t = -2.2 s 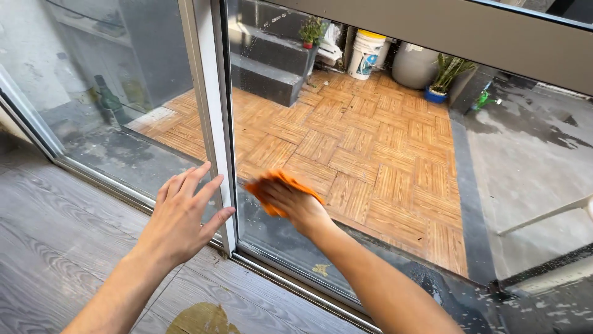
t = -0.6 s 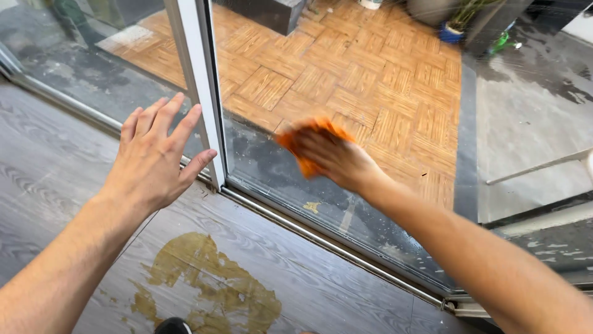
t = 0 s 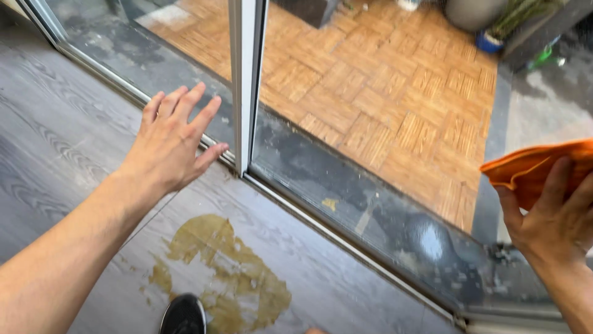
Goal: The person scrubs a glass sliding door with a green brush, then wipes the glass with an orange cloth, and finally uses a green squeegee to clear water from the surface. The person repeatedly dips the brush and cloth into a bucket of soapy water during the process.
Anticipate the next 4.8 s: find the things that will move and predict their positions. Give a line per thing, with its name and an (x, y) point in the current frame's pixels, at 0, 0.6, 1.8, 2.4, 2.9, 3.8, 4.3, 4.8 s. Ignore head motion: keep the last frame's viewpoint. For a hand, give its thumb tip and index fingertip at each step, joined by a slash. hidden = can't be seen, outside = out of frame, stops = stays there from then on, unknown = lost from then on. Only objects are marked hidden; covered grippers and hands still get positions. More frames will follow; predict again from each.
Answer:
orange cloth: (542, 170) (307, 46) (265, 154) (289, 185) (390, 239) (347, 185) outside (428, 197)
left hand: (223, 145)/(213, 98) (195, 155)/(182, 108) (194, 175)/(186, 139) (207, 176)/(203, 144) (241, 185)/(237, 148) (251, 190)/(251, 153) (272, 192)/(276, 154) (302, 193)/(308, 153)
right hand: (499, 186)/(566, 161) (289, 86)/(282, 37) (274, 169)/(255, 155) (298, 200)/(282, 185) (412, 250)/(378, 241) (357, 204)/(338, 185) (509, 106)/outside (415, 208)/(414, 191)

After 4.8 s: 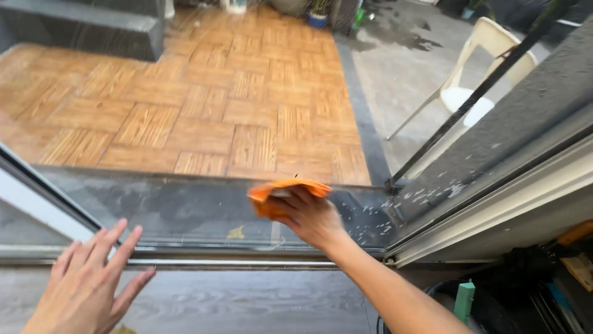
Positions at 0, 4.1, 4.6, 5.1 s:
orange cloth: (285, 197) (449, 197) (399, 230) (372, 245)
right hand: (281, 214)/(270, 199) (440, 188)/(461, 194) (412, 223)/(410, 223) (382, 238)/(369, 229)

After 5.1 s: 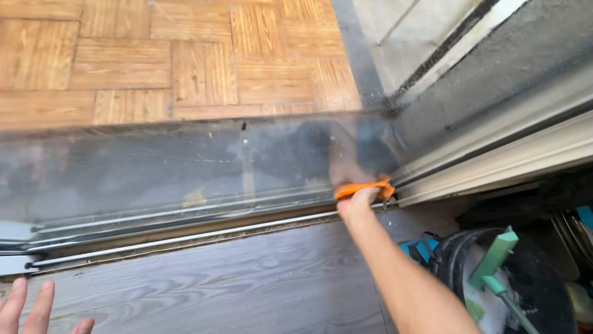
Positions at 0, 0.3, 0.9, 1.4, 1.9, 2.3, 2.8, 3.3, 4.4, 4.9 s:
orange cloth: (365, 191) (279, 205) (61, 267) (92, 327) outside (576, 296) outside stops
green squeegee: (496, 286) (496, 286) (496, 286) (496, 286) (496, 286) (496, 286) (496, 286) (544, 300) outside outside
left hand: (89, 315)/(47, 286) (69, 333)/(20, 304) outside outside outside/(428, 260) outside/(476, 266) (503, 330)/(463, 253) (426, 333)/(400, 254) outside/(499, 254) outside/(536, 262)
right hand: (379, 183)/(361, 173) (302, 198)/(279, 193) (128, 236)/(82, 232) (201, 267)/(131, 255) outside/(578, 286) (586, 314)/(561, 309) outside outside outside outside

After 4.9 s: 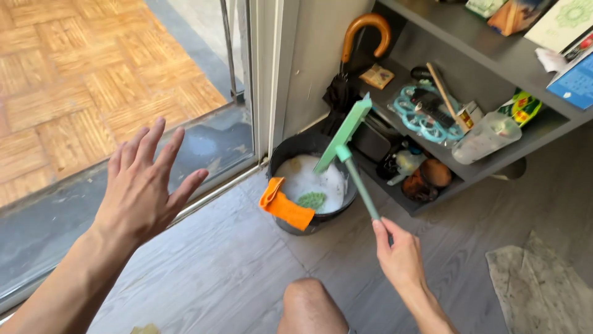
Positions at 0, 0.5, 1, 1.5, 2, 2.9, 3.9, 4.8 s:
green squeegee: (345, 156) (345, 156) (347, 145) (339, 143) (343, 151) (368, 133) (356, 138) (359, 151)
black bucket: (310, 184) (310, 184) (310, 184) (310, 184) (315, 172) (333, 163) stops
left hand: (203, 175)/(178, 129) (186, 170)/(160, 125) (190, 171)/(161, 127) (233, 175)/(213, 146) (280, 181)/(279, 172) (296, 169)/(282, 152) (206, 181)/(194, 141) (190, 191)/(174, 156)
right hand: (377, 225)/(378, 221) (379, 225)/(378, 222) (373, 221)/(371, 217) (371, 218)/(370, 215) (372, 225)/(368, 222) (380, 218)/(388, 195) (375, 216)/(377, 207) (370, 213)/(350, 218)

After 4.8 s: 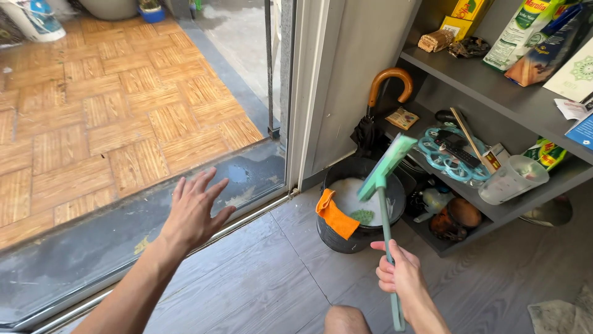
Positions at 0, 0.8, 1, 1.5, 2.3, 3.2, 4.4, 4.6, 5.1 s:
green squeegee: (382, 186) outside outside outside (249, 35) (264, 159) (267, 200) (263, 209) (264, 210)
left hand: (236, 210)/(226, 180) (128, 210)/(91, 176) (115, 209)/(73, 176) (124, 206)/(93, 173) (105, 222)/(74, 191) (117, 257)/(83, 212) (116, 325)/(101, 283) (113, 323)/(98, 285) (119, 324)/(107, 283)
right hand: (391, 241)/(372, 245) (279, 103)/(263, 110) (265, 65)/(251, 76) (265, 66)/(263, 97) (265, 109)/(269, 144) (274, 202)/(274, 221) (279, 235)/(281, 251) (280, 239)/(285, 256) (281, 239)/(286, 260)

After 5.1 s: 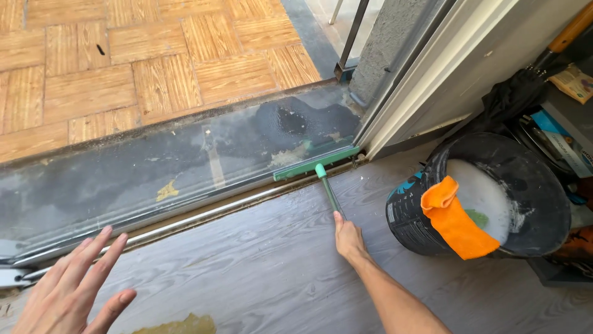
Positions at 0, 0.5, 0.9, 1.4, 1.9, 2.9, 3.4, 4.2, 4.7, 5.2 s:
green squeegee: (321, 172) (318, 168) (305, 159) outside hidden outside (272, 41) (272, 161) (272, 160) (272, 171)
left hand: (132, 297)/(119, 241) (125, 275)/(106, 213) (110, 257)/(71, 185) outside outside outside outside outside outside (8, 304)/outside
right hand: (338, 213)/(339, 239) (343, 227)/(339, 244) (332, 224)/(329, 242) (343, 116)/(323, 160) outside (286, 63)/(288, 137) (284, 148)/(286, 192) (285, 220)/(287, 254) (283, 217)/(281, 247) (284, 222)/(284, 253)

